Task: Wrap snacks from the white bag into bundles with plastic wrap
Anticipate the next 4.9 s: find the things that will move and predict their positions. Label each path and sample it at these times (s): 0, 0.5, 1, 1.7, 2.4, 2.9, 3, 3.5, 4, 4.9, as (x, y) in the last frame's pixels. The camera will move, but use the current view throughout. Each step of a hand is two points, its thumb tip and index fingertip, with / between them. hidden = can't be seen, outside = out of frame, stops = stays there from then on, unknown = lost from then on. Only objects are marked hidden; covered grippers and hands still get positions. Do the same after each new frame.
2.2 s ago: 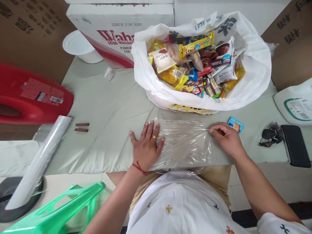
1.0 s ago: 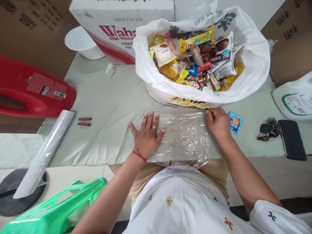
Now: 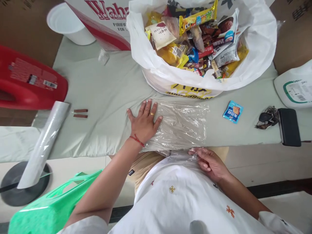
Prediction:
right hand: (198, 150)/(194, 152) (201, 159)/(205, 163) (204, 156)/(209, 159) (204, 153)/(201, 152) (195, 160)/(194, 158) (200, 156)/(194, 150) (200, 155)/(194, 153) (201, 162)/(201, 161) (209, 162)/(210, 165) (206, 112)/(203, 103)

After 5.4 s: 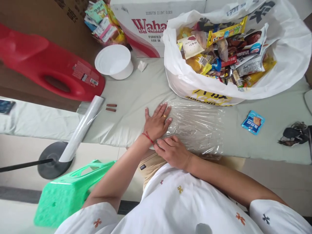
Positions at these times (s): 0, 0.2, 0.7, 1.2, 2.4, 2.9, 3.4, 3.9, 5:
white plastic bowl: (114, 62) (114, 62) (114, 62) (112, 95) (127, 96) stops
pink gold-rimmed dish: (108, 38) (108, 38) (108, 38) (108, 38) hidden (117, 48) hidden outside hidden
pile of assorted wrapped snacks: (102, 23) (102, 23) (102, 23) (102, 23) hidden (112, 33) hidden (247, 60) (230, 61)
left hand: (170, 118)/(171, 107) (170, 118)/(171, 107) (160, 116)/(163, 105) (126, 111)/(126, 108) unknown
right hand: (159, 148)/(156, 146) (157, 147)/(159, 150) (175, 150)/(171, 150) (212, 134)/(212, 132) (221, 139)/(218, 137) (221, 138)/(218, 137) (223, 141)/(220, 140) (230, 141)/(227, 140) (261, 188)/(254, 178)

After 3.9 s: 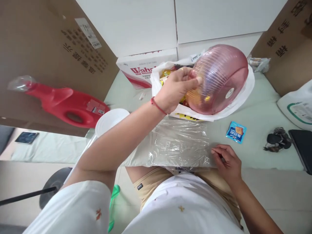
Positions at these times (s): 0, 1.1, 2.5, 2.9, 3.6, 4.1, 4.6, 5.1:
clear plastic wrap sheet: (180, 144) (180, 144) (180, 144) (180, 144) (180, 144) (177, 144) (188, 145) (196, 144)
white plastic bowl: (111, 122) (111, 122) (271, 115) (264, 95) (258, 78) stops
pink gold-rimmed dish: (218, 79) (179, 149) (278, 134) (266, 106) (263, 92) stops
pile of assorted wrapped snacks: (205, 88) (198, 87) stops
left hand: (191, 72)/(190, 87) (157, 177)/(168, 174) (166, 149)/(169, 146) (165, 149)/(168, 145) (164, 149)/(168, 146) (163, 141)/(165, 136) (163, 153)/(157, 137) (168, 159)/(167, 153)
right hand: (213, 151)/(211, 150) (226, 190)/(221, 182) (282, 147)/(289, 142) (253, 111)/(261, 109) unknown

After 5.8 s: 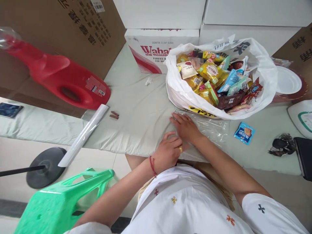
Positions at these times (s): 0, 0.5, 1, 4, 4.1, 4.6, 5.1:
clear plastic wrap sheet: (199, 136) (189, 138) (191, 135) (187, 136) (187, 136) (187, 134) (186, 141)
white plastic bowl: (288, 81) (288, 81) (288, 81) (293, 60) (290, 59) stops
pink gold-rimmed dish: (291, 97) (291, 97) (291, 97) outside outside stops
left hand: (181, 150)/(190, 148) (165, 162)/(169, 162) (179, 117)/(180, 111) (178, 127)/(176, 118) (178, 127)/(176, 117) (176, 127)/(174, 117) (174, 137)/(171, 125)
right hand: (176, 127)/(169, 119) (167, 119)/(164, 113) (160, 124)/(158, 115) (289, 80)/(278, 77) (293, 85)/(286, 82) (189, 165)/(184, 151) (207, 133)/(205, 127)

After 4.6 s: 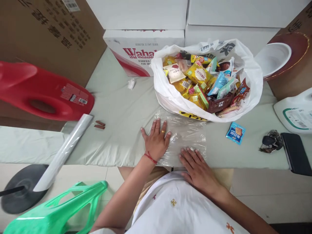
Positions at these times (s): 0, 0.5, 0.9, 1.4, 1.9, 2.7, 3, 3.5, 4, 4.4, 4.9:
clear plastic wrap sheet: (180, 139) (179, 147) (179, 146) (176, 146) (176, 145) (172, 143) (173, 143) (173, 142) (173, 143) (170, 141) (169, 143)
light green snack bar: (201, 97) (201, 97) (201, 97) (201, 97) (201, 97) (201, 97) (201, 97) (201, 100) (269, 120) (171, 144) (157, 146)
narrow dark brown snack packet: hidden hidden hidden hidden hidden hidden hidden hidden (251, 120) (170, 144) (170, 144)
wide dark brown snack packet: (220, 104) (220, 104) (220, 104) (220, 104) (220, 104) (225, 85) (224, 90) (223, 98) (221, 107) stops
left hand: (168, 132)/(166, 122) (167, 143)/(163, 131) (167, 147)/(159, 133) (167, 148)/(158, 134) (159, 142)/(155, 130) stops
right hand: (184, 172)/(178, 158) (200, 137)/(197, 130) (194, 127)/(195, 129) (183, 146)/(178, 143) (167, 124)/(163, 118) (219, 93)/(223, 91) (204, 110)/(203, 92) (202, 107)/(202, 95) (242, 113)/(234, 111) (169, 140)/(174, 133) (175, 145)/(175, 136)

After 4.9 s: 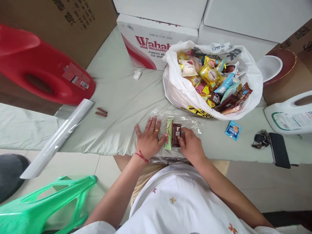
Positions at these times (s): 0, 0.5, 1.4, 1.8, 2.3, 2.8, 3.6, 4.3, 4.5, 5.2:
light green snack bar: (169, 135) (173, 134) (186, 130) stops
wide dark brown snack packet: (227, 103) (227, 103) (228, 102) (194, 138) (228, 118) (220, 91) stops
pink and orange snack packet: (231, 110) (231, 110) (231, 110) (231, 110) (233, 110) (235, 111) (179, 133) stops
small blue snack packet: (233, 130) (233, 130) (233, 130) (233, 130) (233, 130) (233, 130) (233, 130) (235, 127) (232, 130) (231, 145)
left hand: (166, 133)/(162, 120) (163, 131)/(162, 120) (164, 131)/(162, 120) (164, 131)/(161, 120) (163, 132)/(162, 120) (164, 131)/(162, 120) (163, 132)/(162, 120) (153, 130)/(153, 127) (149, 129)/(147, 123) (145, 128)/(143, 126)
right hand: (181, 137)/(181, 129) (171, 139)/(173, 143) (231, 98)/(235, 96) (197, 125)/(196, 127) (228, 104)/(226, 106) (241, 110)/(242, 109) (171, 145)/(170, 144) (230, 127)/(242, 125) (228, 127)/(239, 127) (225, 135)/(226, 133)

